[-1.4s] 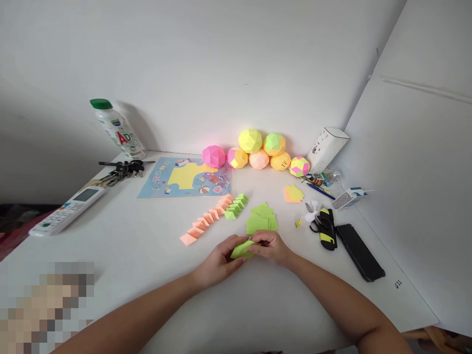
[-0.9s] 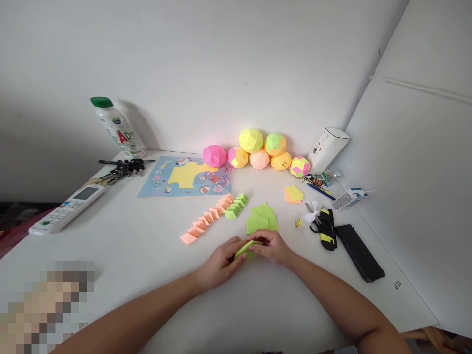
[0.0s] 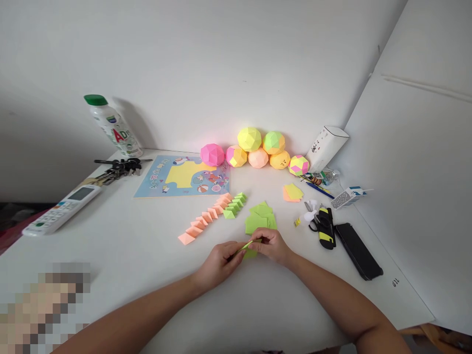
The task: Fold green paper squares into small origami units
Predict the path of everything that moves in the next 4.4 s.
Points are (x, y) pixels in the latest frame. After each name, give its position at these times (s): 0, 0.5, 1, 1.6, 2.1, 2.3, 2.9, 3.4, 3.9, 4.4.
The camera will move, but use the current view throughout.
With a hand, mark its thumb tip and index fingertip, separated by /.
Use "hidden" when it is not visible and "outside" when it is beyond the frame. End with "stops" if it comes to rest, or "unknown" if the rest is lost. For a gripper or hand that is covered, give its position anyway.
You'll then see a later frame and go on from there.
left hand: (244, 251)/(253, 245) (244, 251)/(253, 248) (244, 250)/(252, 247) (245, 249)/(247, 242) (246, 248)/(245, 246) (246, 246)/(244, 248) (245, 246)/(241, 250) (244, 245)/(238, 251) (239, 241)/(236, 243) (243, 249)/(240, 254)

